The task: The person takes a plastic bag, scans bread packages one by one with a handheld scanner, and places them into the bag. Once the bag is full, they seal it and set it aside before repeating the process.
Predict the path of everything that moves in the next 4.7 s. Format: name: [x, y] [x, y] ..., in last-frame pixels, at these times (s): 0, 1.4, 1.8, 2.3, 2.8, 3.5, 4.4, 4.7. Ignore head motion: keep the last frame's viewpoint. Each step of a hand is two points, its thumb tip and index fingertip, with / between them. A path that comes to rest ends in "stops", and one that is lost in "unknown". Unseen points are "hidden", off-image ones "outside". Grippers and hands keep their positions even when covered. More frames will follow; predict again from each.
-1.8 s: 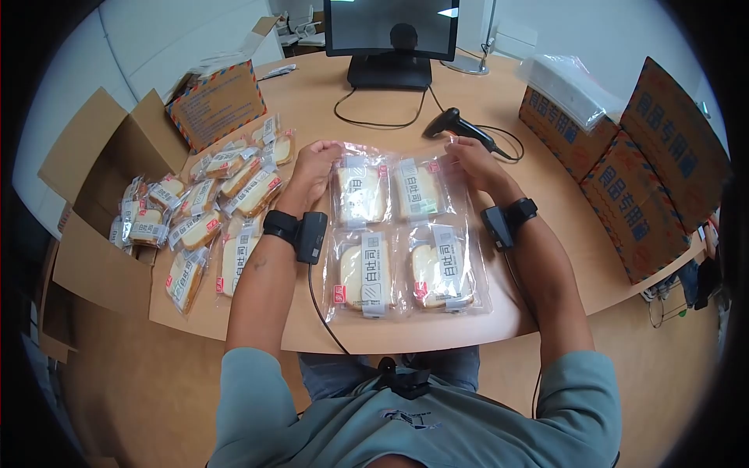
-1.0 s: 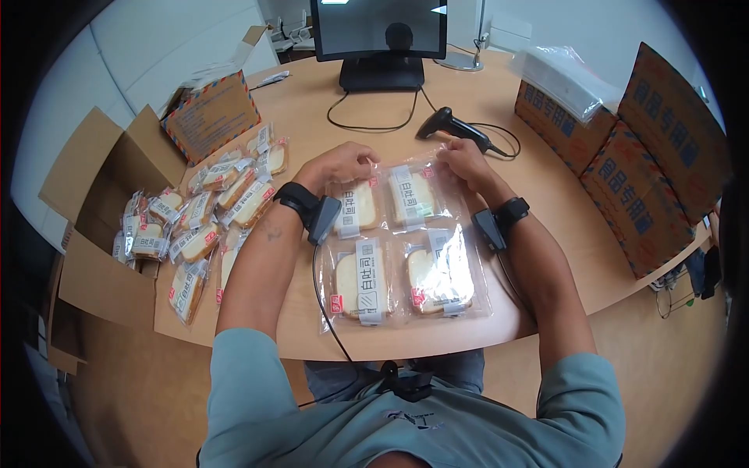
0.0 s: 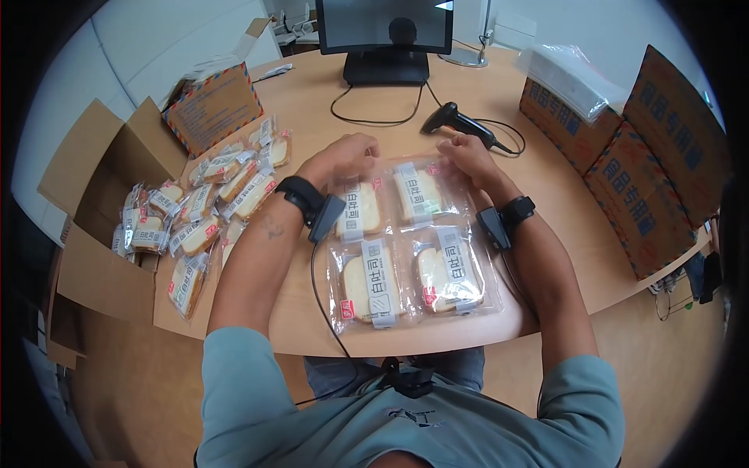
clear zip bag with four bread packs: [406, 242] [404, 235] [394, 213] [351, 171] [345, 184] [589, 241] [567, 241] [565, 246]
left hand: [372, 165]/[372, 165] [348, 166]/[347, 160] [332, 129]/[332, 127] [248, 42]/[257, 30] [266, 64]/[272, 59] [512, 70]/[508, 68] [539, 194]/[543, 170] [548, 222]/[541, 187]
right hand: [443, 149]/[443, 156] [433, 159]/[435, 158] [450, 124]/[446, 124] [504, 42]/[498, 35] [475, 60]/[474, 50] [646, 106]/[641, 95] [575, 180]/[582, 165] [557, 204]/[564, 175]

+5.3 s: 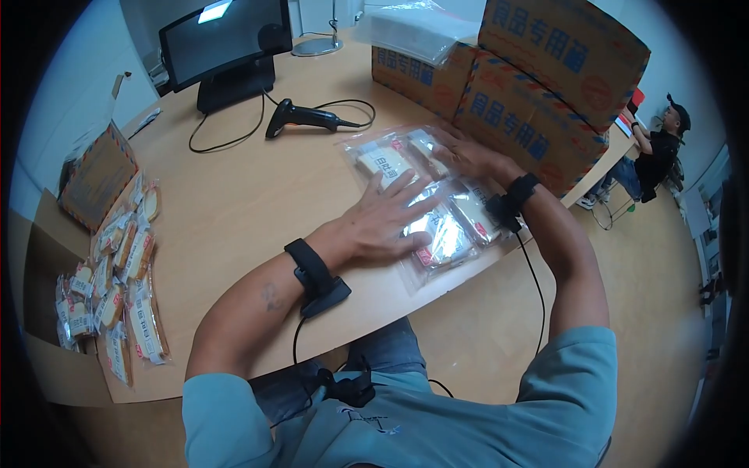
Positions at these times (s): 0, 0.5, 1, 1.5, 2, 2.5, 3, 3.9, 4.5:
clear zip bag with four bread packs: [431, 197] [434, 197] [423, 191] [410, 181] stops
clear plastic zip bag: hidden hidden hidden hidden hidden [419, 15] [406, 6] [245, 249] [250, 252]
wrapped white bread slice: [145, 323] [145, 323] [145, 323] [145, 323] [145, 323] [144, 320] [124, 326] [157, 198] [178, 211]
left hand: [429, 238]/[436, 195] [436, 257]/[445, 217] [449, 271]/[471, 232] [309, 280]/[303, 235] [153, 341]/[136, 306] [151, 347]/[130, 312] [130, 347]/[118, 319] [134, 210]/[148, 187] [156, 218]/[175, 199]
right hand: [435, 152]/[429, 129] [434, 151]/[429, 129] [437, 145]/[428, 122] [383, 100]/[379, 94] [250, 116]/[260, 116] [409, 39]/[413, 32] [414, 3]/[419, 9] [284, 311]/[271, 297] [296, 312]/[288, 305]

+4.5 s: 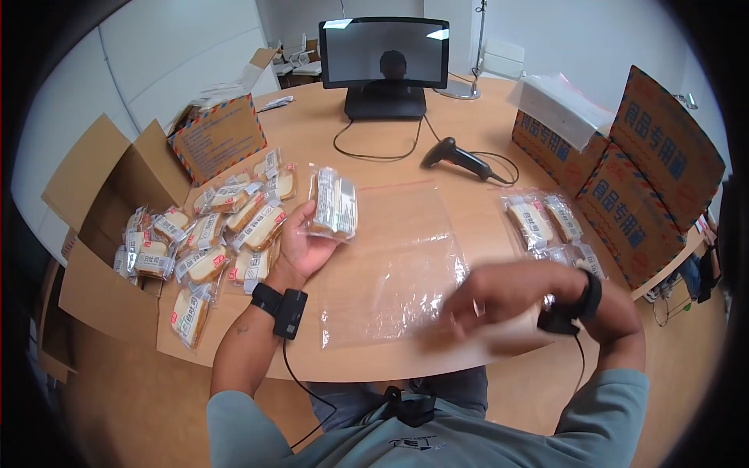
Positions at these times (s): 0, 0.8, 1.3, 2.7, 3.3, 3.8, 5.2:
clear plastic zip bag: [392, 264] [392, 264] [392, 264] [392, 264] [392, 264] [398, 271] [407, 278]
black handheld barcode scanner: [455, 156] [441, 140] [411, 145] [431, 150] stops
wrapped white bread slice: [332, 204] [346, 180] [363, 183] [342, 164] [364, 181] [379, 166] [383, 176]
left hand: [313, 202]/[337, 192] [333, 186]/[348, 176] [344, 188]/[367, 177] [319, 159]/[344, 155] [375, 207]/[359, 168] [336, 211]/[334, 200] [338, 211]/[340, 207]
right hand: [463, 330]/[452, 323] [443, 153]/[455, 143] [415, 158]/[429, 141] [435, 157]/[444, 150] [378, 160]/[378, 166] [405, 166]/[400, 164] [410, 175]/[405, 170]

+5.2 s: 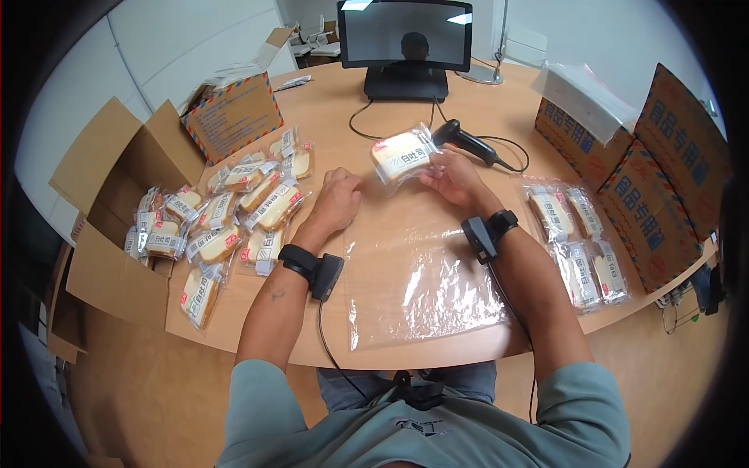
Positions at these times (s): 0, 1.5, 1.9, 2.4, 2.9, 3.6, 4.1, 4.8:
black handheld barcode scanner: [462, 139] [462, 139] [462, 139] [462, 139] [462, 139] [453, 135] [455, 126] [409, 131]
wrapped white bread slice: [404, 157] [396, 181] [379, 232] [370, 254] stops
wrapped white bread slice: [275, 207] [275, 207] [275, 207] [275, 207] [275, 207] [284, 201] [308, 148] [364, 146]
left hand: [355, 192]/[358, 188] [368, 186]/[365, 187] [370, 183]/[366, 185] [365, 183]/[364, 180] [369, 183]/[363, 164] [293, 212]/[283, 201] [281, 148]/[298, 147] [349, 137]/[365, 129]
right hand: [431, 157]/[427, 153] [416, 152]/[408, 152] [377, 167]/[384, 181] [360, 167]/[371, 183] [403, 183]/[395, 159] [465, 150]/[469, 133] [462, 142]/[470, 132] [415, 145]/[426, 125]

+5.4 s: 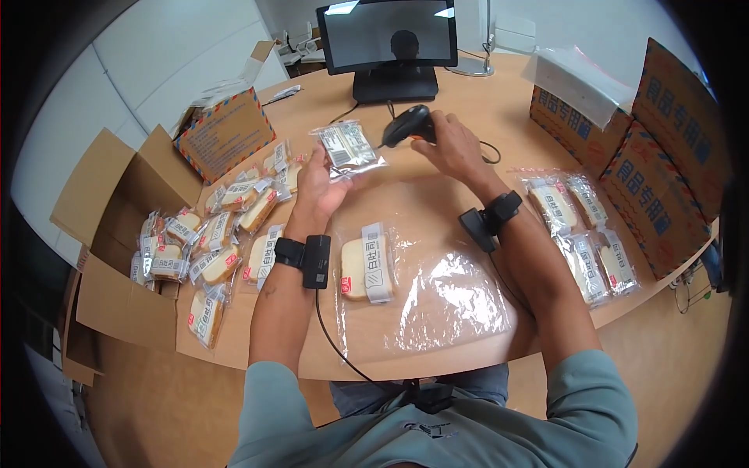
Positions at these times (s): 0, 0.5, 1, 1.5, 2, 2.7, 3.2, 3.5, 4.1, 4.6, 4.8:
black handheld barcode scanner: [412, 124] [439, 135] [434, 145] [434, 145] [434, 145] [434, 145] [434, 145] [437, 137] [438, 125] [406, 119] [402, 122]
wrapped white bread slice: [348, 149] [346, 134] [383, 130] [386, 134] [419, 173] [445, 245] [447, 261] stops
wrapped white bread slice: [262, 254] [262, 254] [262, 254] [262, 254] [262, 254] [262, 254] [262, 254] [273, 249] [317, 165] [356, 160] [357, 160]
left hand: [324, 142]/[344, 133] [338, 142]/[344, 124] [383, 173]/[382, 128] [376, 184]/[372, 186] [378, 181]/[374, 185] [383, 186]/[377, 185] [325, 178]/[317, 177] [289, 248]/[276, 236] [288, 162]/[314, 146] [324, 149]/[360, 139] [326, 147]/[365, 138]
right hand: [420, 141]/[433, 125] [449, 145]/[458, 133] [389, 116]/[396, 120] [402, 115]/[395, 107] [421, 148]/[416, 144] [398, 188]/[422, 195] [444, 118]/[450, 110] [443, 146]/[452, 133] [443, 138]/[454, 124] [416, 132]/[430, 114] [412, 137]/[423, 117]

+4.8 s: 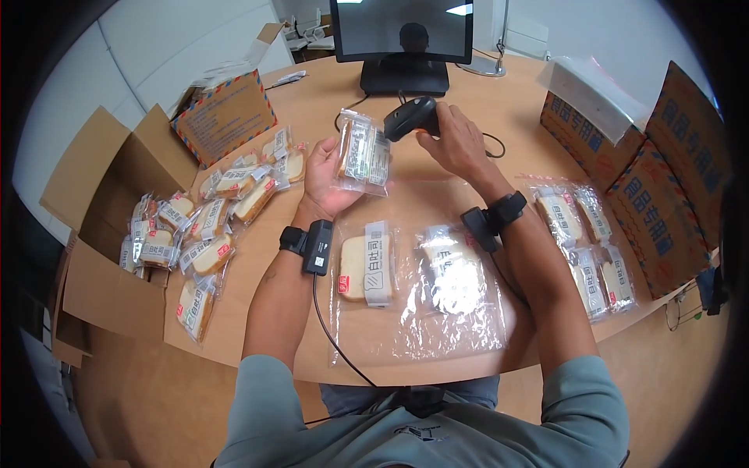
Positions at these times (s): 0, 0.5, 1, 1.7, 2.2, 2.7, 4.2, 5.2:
black handheld barcode scanner: [414, 117] [421, 123] [433, 134] [446, 138] stops
wrapped white bread slice: [363, 153] [352, 148] [358, 134] [395, 136] [395, 158] [380, 180] [376, 228] [372, 232]
left hand: [331, 137]/[373, 130] [329, 138]/[364, 129] [363, 137]/[342, 111] [354, 198]/[357, 187] [354, 194]/[354, 189] [353, 184]/[355, 182] [352, 181]/[352, 180] [353, 184]/[352, 176]
right hand: [423, 133]/[436, 114] [429, 137]/[439, 119] [441, 134]/[456, 121] [421, 117]/[418, 119] [418, 132]/[412, 135] [396, 151]/[393, 157] [379, 190]/[374, 196] [381, 184]/[374, 187]

